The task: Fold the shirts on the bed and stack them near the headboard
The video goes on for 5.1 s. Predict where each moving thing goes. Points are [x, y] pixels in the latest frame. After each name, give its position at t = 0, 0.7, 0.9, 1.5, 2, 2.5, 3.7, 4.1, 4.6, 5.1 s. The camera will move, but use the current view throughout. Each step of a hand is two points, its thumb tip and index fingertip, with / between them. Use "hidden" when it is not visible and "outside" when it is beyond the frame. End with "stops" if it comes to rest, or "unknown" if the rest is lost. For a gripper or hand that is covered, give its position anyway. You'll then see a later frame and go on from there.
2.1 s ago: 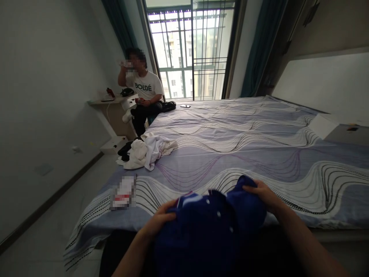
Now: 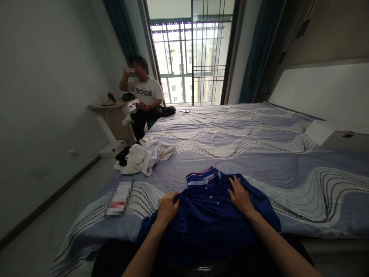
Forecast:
blue polo shirt: [208, 223] [208, 211] [201, 197] [199, 173] [200, 174] [195, 194] [207, 211] [209, 208] [211, 196] [214, 194]
left hand: [179, 198]/[181, 194] [186, 179]/[184, 180] [186, 162]/[184, 162] [187, 141]/[185, 142] [191, 151]/[193, 146] [171, 190]/[159, 182] unknown
right hand: [230, 188]/[229, 178] [224, 171]/[224, 172] [221, 160]/[223, 162] [213, 139]/[215, 140] [211, 152]/[209, 148] [209, 199]/[213, 184] outside/[321, 263] [259, 226]/[256, 211] [236, 174]/[237, 165] [259, 161]/[267, 163]

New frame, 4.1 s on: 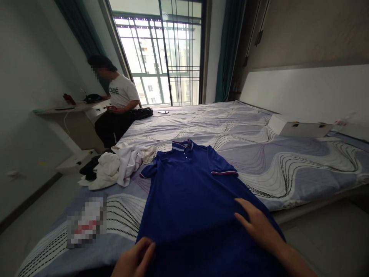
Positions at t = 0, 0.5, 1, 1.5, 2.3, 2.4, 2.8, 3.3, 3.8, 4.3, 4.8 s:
blue polo shirt: [193, 208] [195, 195] [199, 193] [198, 194] [186, 197] [186, 197] [184, 197] [186, 198] [188, 200] [190, 200] [188, 195]
left hand: [156, 247]/[155, 257] [172, 181]/[172, 171] [172, 178]/[173, 168] [172, 178]/[173, 169] [149, 169]/[144, 169] [147, 168]/[140, 172] [138, 161]/[138, 165] [152, 162]/[145, 151] [147, 180]/[149, 175] [159, 184]/[166, 178] [160, 158]/[160, 154]
right hand: [238, 214]/[235, 200] [216, 170]/[217, 161] [235, 155]/[241, 155] [238, 145]/[241, 144] [216, 174]/[214, 169] stops

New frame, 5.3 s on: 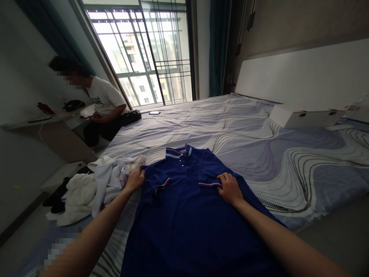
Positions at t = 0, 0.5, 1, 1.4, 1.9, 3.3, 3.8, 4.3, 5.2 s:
blue polo shirt: [187, 215] [183, 229] [180, 226] [187, 227] [189, 228] [187, 195] [186, 192] [188, 192] [184, 216]
left hand: [142, 172]/[143, 167] [140, 210]/[138, 207] [126, 210]/[127, 207] [129, 215]/[133, 209] [133, 212]/[133, 203] [165, 150]/[164, 154] [167, 151]/[166, 151] [187, 159]/[184, 153] [135, 216]/[139, 202]
right hand: [218, 185]/[217, 179] [203, 180]/[200, 172] [162, 181]/[162, 182] [174, 191]/[175, 192] [180, 187]/[184, 180] [188, 150]/[187, 150] [186, 145]/[189, 145] [186, 146]/[190, 144] [202, 188]/[202, 172]

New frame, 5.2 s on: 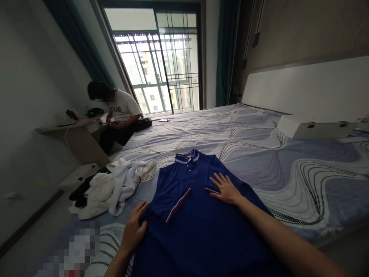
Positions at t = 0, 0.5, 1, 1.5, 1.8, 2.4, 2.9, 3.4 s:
blue polo shirt: [193, 219] [195, 226] [195, 224] [199, 224] [200, 226] [202, 227] [201, 226] [196, 206]
left hand: [148, 215]/[151, 202] [146, 211]/[149, 204] [156, 220]/[168, 206] [188, 201]/[187, 190] [186, 200]/[186, 192] [193, 205]/[194, 202] [175, 194]/[174, 185] [168, 166]/[164, 170]
right hand: [210, 193]/[210, 177] [210, 191]/[208, 182] [207, 189]/[209, 180] [207, 187]/[208, 187] [205, 197]/[204, 190] [206, 196]/[204, 187] [208, 194]/[205, 184] [210, 157]/[215, 158]

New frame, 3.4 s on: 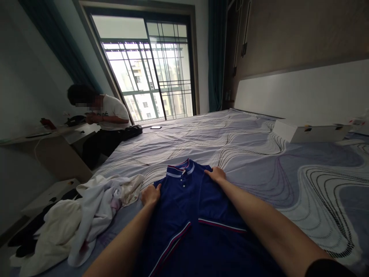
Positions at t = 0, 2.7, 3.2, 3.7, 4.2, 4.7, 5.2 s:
blue polo shirt: [193, 235] outside outside outside [196, 233] [195, 226] [196, 233]

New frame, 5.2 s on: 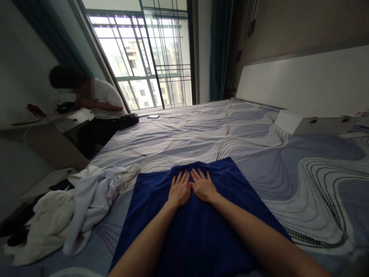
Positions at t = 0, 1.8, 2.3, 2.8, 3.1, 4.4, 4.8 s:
blue polo shirt: [193, 219] [199, 247] [199, 247] [195, 243] [194, 243] outside outside
right hand: [190, 183]/[189, 171] outside [197, 209]/[197, 190] [242, 175]/[246, 171] [246, 173]/[247, 174] outside outside

